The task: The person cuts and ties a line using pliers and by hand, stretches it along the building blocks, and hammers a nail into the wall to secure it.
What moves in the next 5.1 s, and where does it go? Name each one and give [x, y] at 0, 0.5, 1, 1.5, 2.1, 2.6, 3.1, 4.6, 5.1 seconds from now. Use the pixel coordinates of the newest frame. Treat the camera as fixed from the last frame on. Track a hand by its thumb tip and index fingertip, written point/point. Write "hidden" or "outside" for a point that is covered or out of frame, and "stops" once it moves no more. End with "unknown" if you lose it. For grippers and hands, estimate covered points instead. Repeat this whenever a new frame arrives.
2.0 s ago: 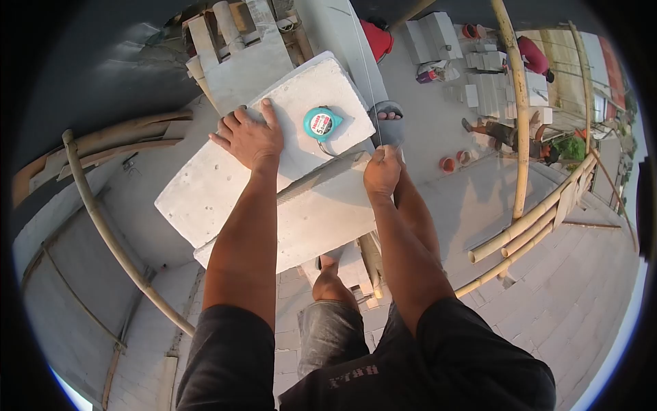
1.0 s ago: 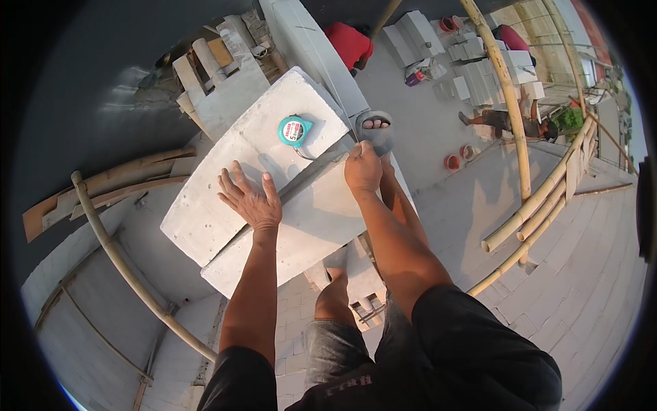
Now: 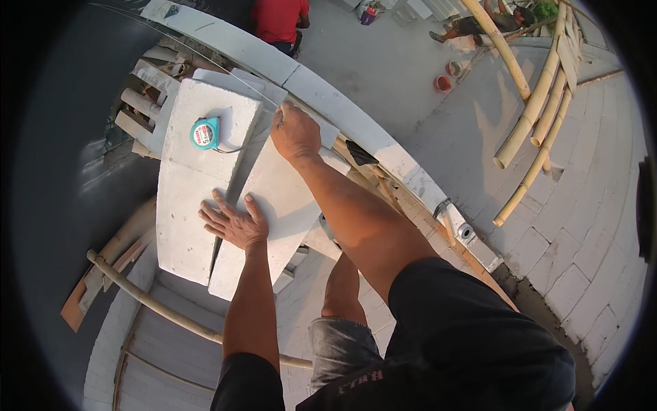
thin white string line: [249, 86] [334, 110] [403, 198] [446, 198] [464, 228] [471, 230] [476, 231] [493, 254] [493, 256]
metal pincer pliers: hidden [415, 258] [415, 258] [415, 258] [415, 258] [415, 258] [415, 258] [415, 258] [398, 252]
right hand: [278, 113]/[283, 112] [360, 136]/[357, 138] [444, 232]/[440, 232] [491, 240]/[487, 240] [500, 257]/[498, 256] unknown

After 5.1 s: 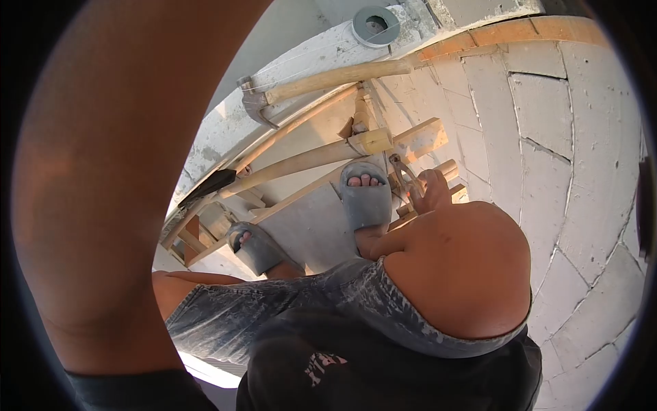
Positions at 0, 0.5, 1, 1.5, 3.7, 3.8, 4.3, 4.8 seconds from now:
thin white string line: outside outside outside outside outside outside outside [287, 152]
metal pincer pliers: [398, 178] [398, 177] [434, 117] [422, 31] [414, 167] stops

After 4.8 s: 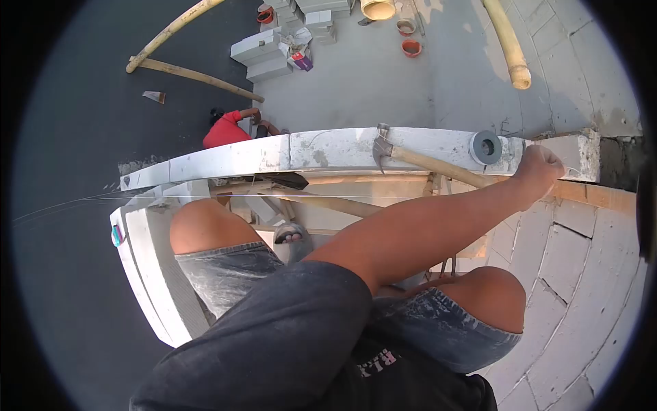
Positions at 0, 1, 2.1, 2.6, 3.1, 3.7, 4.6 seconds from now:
thin white string line: [390, 198] [384, 10] [388, 31] [410, 36] [430, 6] [448, 17] [427, 20]
left hand: [562, 171]/[558, 176] [383, 15]/[386, 25] [374, 21]/[376, 28] [402, 33]/[394, 43] [411, 20]/[409, 28] [424, 24]/[426, 34] [416, 17]/[421, 27]
right hand: [447, 275]/[452, 274] [333, 129]/[337, 129] [417, 33]/[421, 26] [426, 42]/[430, 30] [437, 23]/[442, 25] [449, 11]/[454, 19] [443, 30]/[440, 25]

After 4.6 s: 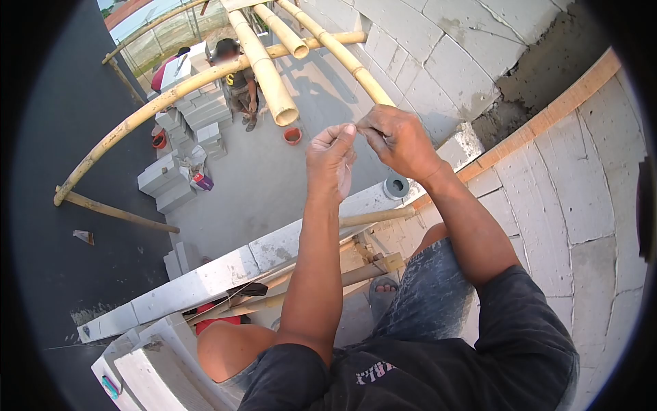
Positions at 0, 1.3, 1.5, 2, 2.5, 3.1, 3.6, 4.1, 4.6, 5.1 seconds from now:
thin white string line: [357, 126] [366, 134] [367, 134] [368, 138] [356, 130] [308, 211] [292, 256] [274, 270] [268, 276] [264, 275]
left hand: [350, 126]/[352, 131] [359, 131]/[360, 134] [361, 131]/[362, 136] [363, 133]/[363, 138] [346, 122]/[340, 118] [303, 219]/[317, 212] [282, 259]/[288, 254] [276, 273]/[281, 277] [266, 281]/[270, 280] [261, 281]/[264, 279]
right hand: [368, 130]/[366, 128] [374, 139]/[367, 135] [376, 139]/[368, 138] [373, 140]/[375, 143] [363, 132]/[363, 136] [311, 206]/[312, 209] [300, 255]/[296, 253] [282, 267]/[283, 267] [277, 271]/[274, 272] [271, 273]/[271, 272]

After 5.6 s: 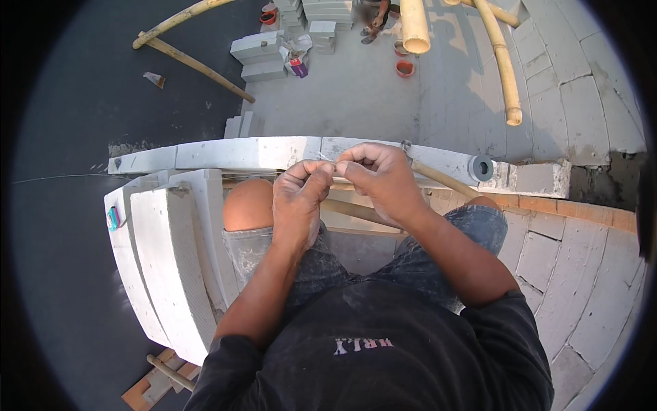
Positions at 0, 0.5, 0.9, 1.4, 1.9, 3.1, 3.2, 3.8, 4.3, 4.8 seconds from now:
thin white string line: [332, 162] [337, 166] [338, 166] [340, 167] [340, 169] [344, 167] [345, 168] [351, 161] [353, 159] [356, 158]
left hand: [327, 169]/[333, 171] [333, 170]/[336, 169] [331, 167]/[327, 164] [336, 170]/[333, 167] [335, 171]/[335, 171] [336, 167]/[336, 175] [339, 167]/[338, 173] [348, 163]/[349, 164] [350, 162]/[352, 164] [354, 161]/[357, 162]
right hand: [340, 166]/[337, 164] [345, 168]/[345, 170] [346, 167]/[344, 170] [346, 166]/[345, 171] [346, 165]/[346, 171] [354, 173]/[354, 166] [356, 171]/[354, 163] [360, 157]/[357, 162] [363, 158]/[355, 157] [358, 145]/[357, 151]

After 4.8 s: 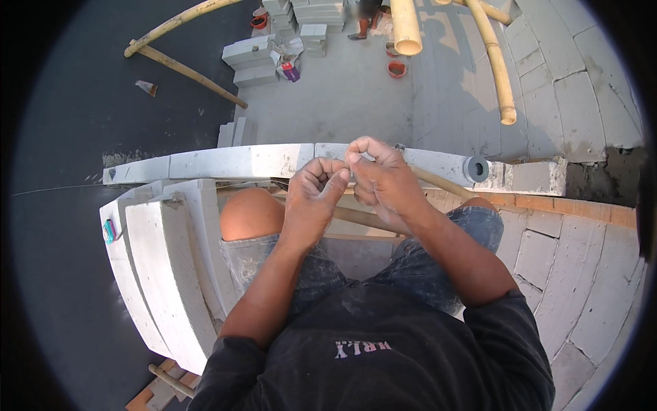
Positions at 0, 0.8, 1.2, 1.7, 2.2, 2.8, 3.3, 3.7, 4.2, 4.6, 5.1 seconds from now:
thin white string line: [349, 167] [339, 166] [338, 167] [341, 167] [343, 177] [347, 168] [335, 166] [340, 164] [336, 169] [344, 173] [354, 172]
left hand: [347, 171]/[350, 172] [330, 160]/[332, 163] [331, 160]/[332, 164] [332, 159]/[334, 166] [333, 166]/[333, 160] [340, 165]/[336, 176] [334, 161]/[335, 169] [335, 157]/[340, 169] [335, 158]/[336, 168] [341, 169]/[341, 172] [346, 174]/[346, 174]
right hand: [351, 155]/[350, 161] [349, 163]/[343, 160] [345, 176]/[345, 175] [352, 174]/[352, 172] [352, 179]/[358, 179] [354, 175]/[364, 180] [344, 173]/[349, 176] [346, 173]/[351, 176] [342, 182]/[345, 181] [353, 183]/[353, 182] [357, 175]/[358, 173]

